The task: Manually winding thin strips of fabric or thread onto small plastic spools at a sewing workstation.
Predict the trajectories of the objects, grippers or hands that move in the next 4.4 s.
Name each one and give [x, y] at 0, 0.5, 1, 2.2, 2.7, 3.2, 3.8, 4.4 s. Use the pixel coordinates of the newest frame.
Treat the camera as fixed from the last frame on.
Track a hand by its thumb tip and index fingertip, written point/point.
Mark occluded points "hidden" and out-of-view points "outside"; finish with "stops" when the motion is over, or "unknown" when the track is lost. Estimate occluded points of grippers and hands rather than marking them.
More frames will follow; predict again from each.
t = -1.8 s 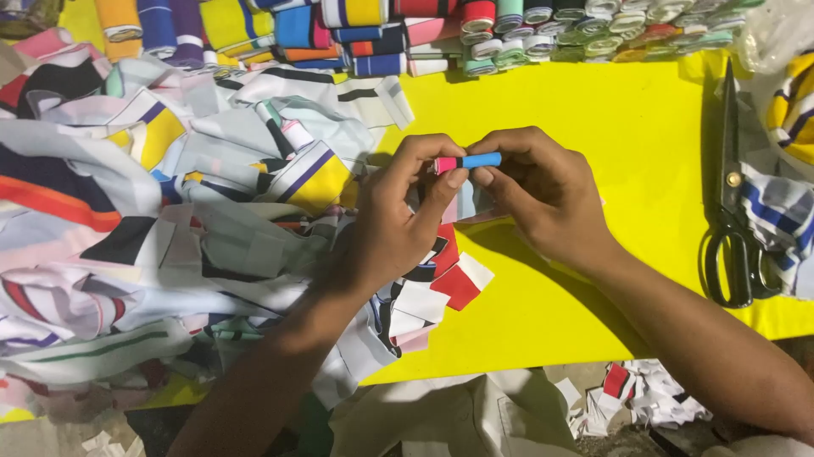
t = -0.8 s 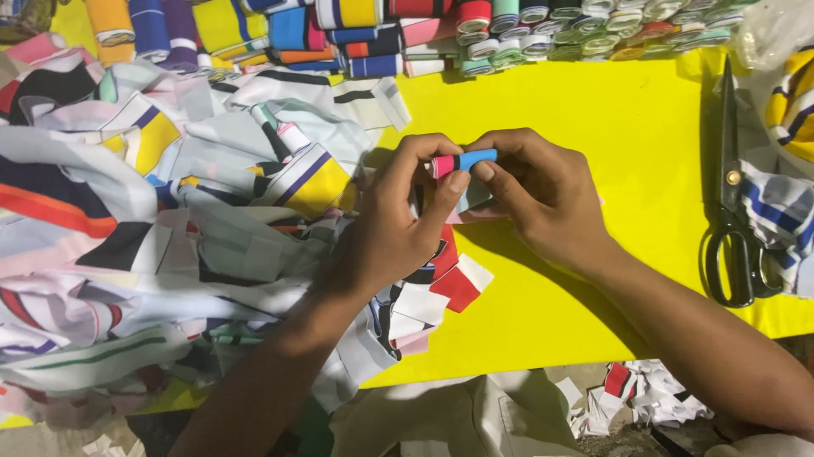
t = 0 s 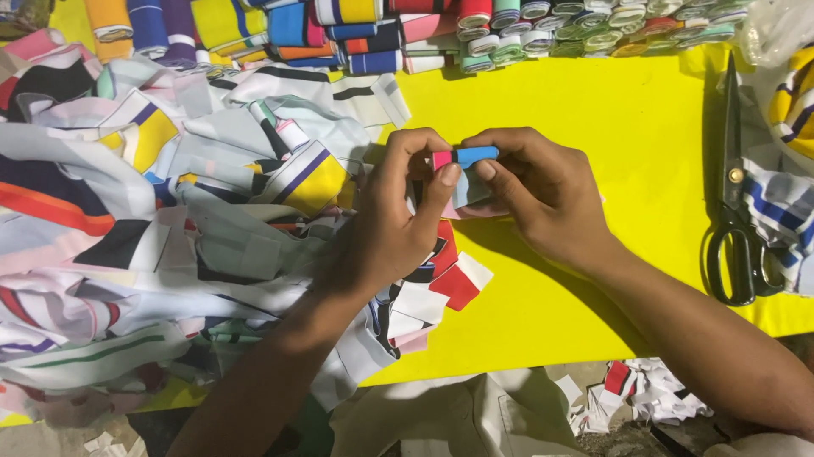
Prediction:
left hand: [454, 173]/[444, 153] [450, 178]/[453, 152] [456, 181]/[454, 152] [462, 180]/[453, 153] [465, 189]/[460, 151] [459, 179]/[456, 152] stops

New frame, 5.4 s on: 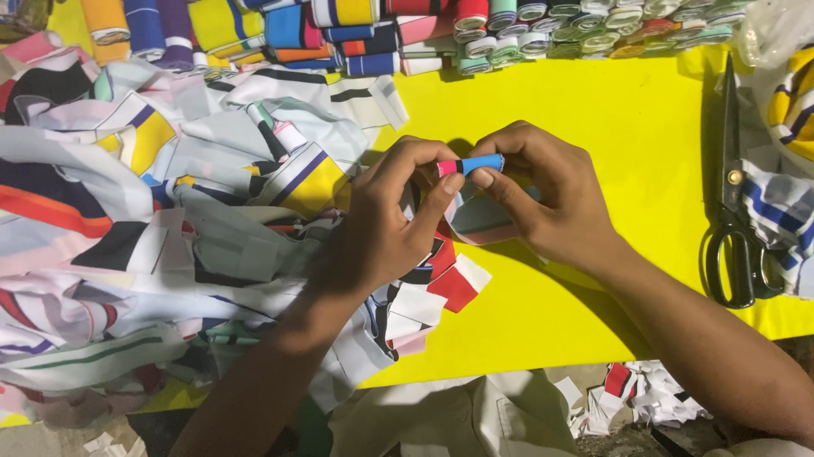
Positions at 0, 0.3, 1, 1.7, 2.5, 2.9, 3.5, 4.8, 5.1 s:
pink, black and blue striped fabric strip roll: [469, 165] [467, 160] [459, 165] [462, 162] [443, 142] [459, 157] [520, 135] [458, 169] [454, 168]
left hand: [459, 181]/[452, 161] [459, 180]/[451, 154] [456, 182]/[449, 155] [460, 180]/[454, 154] [437, 161]/[437, 132] [455, 174]/[454, 145] [470, 208]/[475, 182] [458, 185]/[455, 157] [449, 182]/[448, 146]
right hand: [477, 173]/[475, 165] [477, 172]/[477, 157] [476, 178]/[464, 152] [478, 171]/[475, 155] [459, 196]/[461, 110] [475, 169]/[473, 150] [529, 151]/[545, 126] [477, 181]/[474, 161] [473, 186]/[465, 161]

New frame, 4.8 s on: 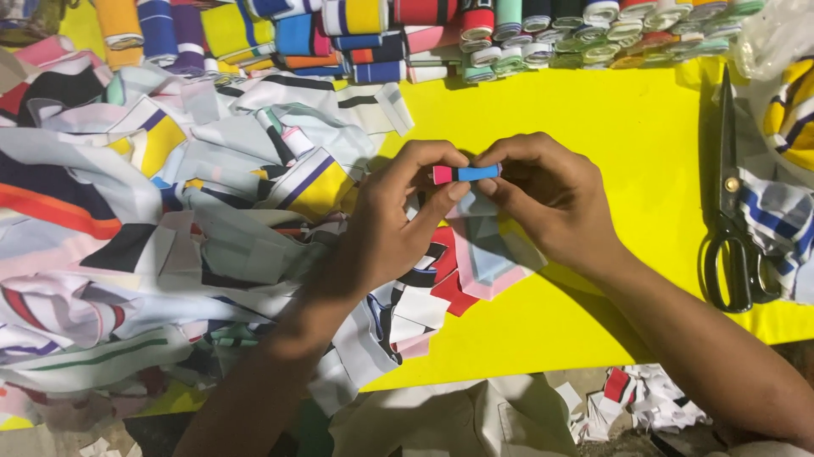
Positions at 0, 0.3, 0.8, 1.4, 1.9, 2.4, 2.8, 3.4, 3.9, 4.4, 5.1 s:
left hand: [466, 189]/[463, 162] [458, 187]/[456, 151] [462, 186]/[455, 161] [459, 189]/[454, 156] [464, 186]/[456, 163] [467, 189]/[457, 160] [459, 182]/[448, 147] [462, 184]/[454, 148] [469, 187]/[462, 162] [460, 185]/[458, 159] [460, 186]/[456, 157]
right hand: [484, 186]/[481, 167] [480, 190]/[473, 166] [476, 190]/[473, 163] [474, 183]/[466, 154] [481, 179]/[473, 162] [480, 181]/[478, 168] [484, 171]/[470, 139] [482, 184]/[470, 157] [482, 178]/[480, 162] [482, 178]/[476, 158] [477, 183]/[471, 157]

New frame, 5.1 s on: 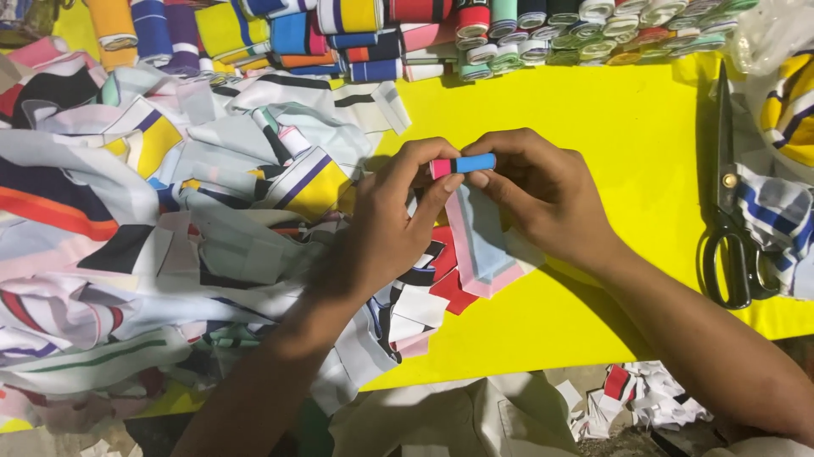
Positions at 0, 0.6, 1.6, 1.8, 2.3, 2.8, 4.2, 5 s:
left hand: [457, 183]/[453, 155] [466, 194]/[454, 146] [463, 184]/[458, 156] [464, 185]/[463, 158] [487, 218]/[457, 118] [460, 183]/[456, 157] stops

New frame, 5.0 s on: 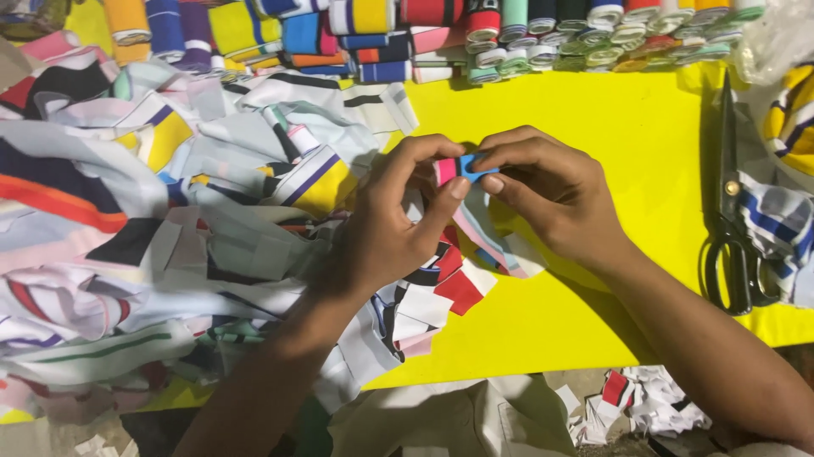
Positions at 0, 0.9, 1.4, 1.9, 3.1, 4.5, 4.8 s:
left hand: [462, 187]/[459, 156] [467, 187]/[460, 159] [481, 204]/[457, 122] [461, 184]/[458, 155] [466, 188]/[460, 162] [467, 188]/[458, 159] [457, 187]/[460, 158]

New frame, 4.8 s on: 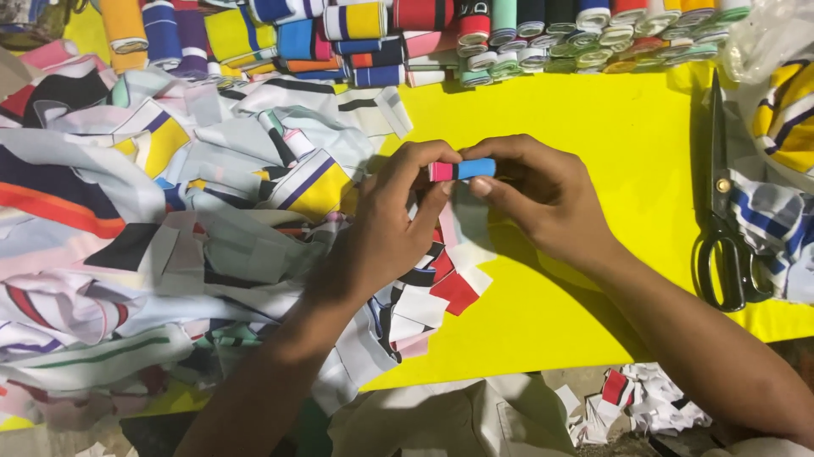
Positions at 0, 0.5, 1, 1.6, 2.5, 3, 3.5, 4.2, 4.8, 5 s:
left hand: [452, 188]/[456, 160] [478, 221]/[456, 134] [461, 187]/[453, 162] [460, 191]/[453, 162] [460, 194]/[454, 164] [458, 193]/[459, 159] [460, 193]/[453, 157] [458, 192]/[454, 159] [457, 195]/[452, 151] [460, 191]/[454, 151]
right hand: [475, 184]/[465, 159] [469, 196]/[461, 166] [479, 183]/[479, 167] [480, 188]/[473, 160] [482, 186]/[476, 159] [487, 185]/[474, 153] [478, 189]/[468, 152] [483, 184]/[473, 154] [484, 184]/[476, 140] [489, 179]/[483, 138]

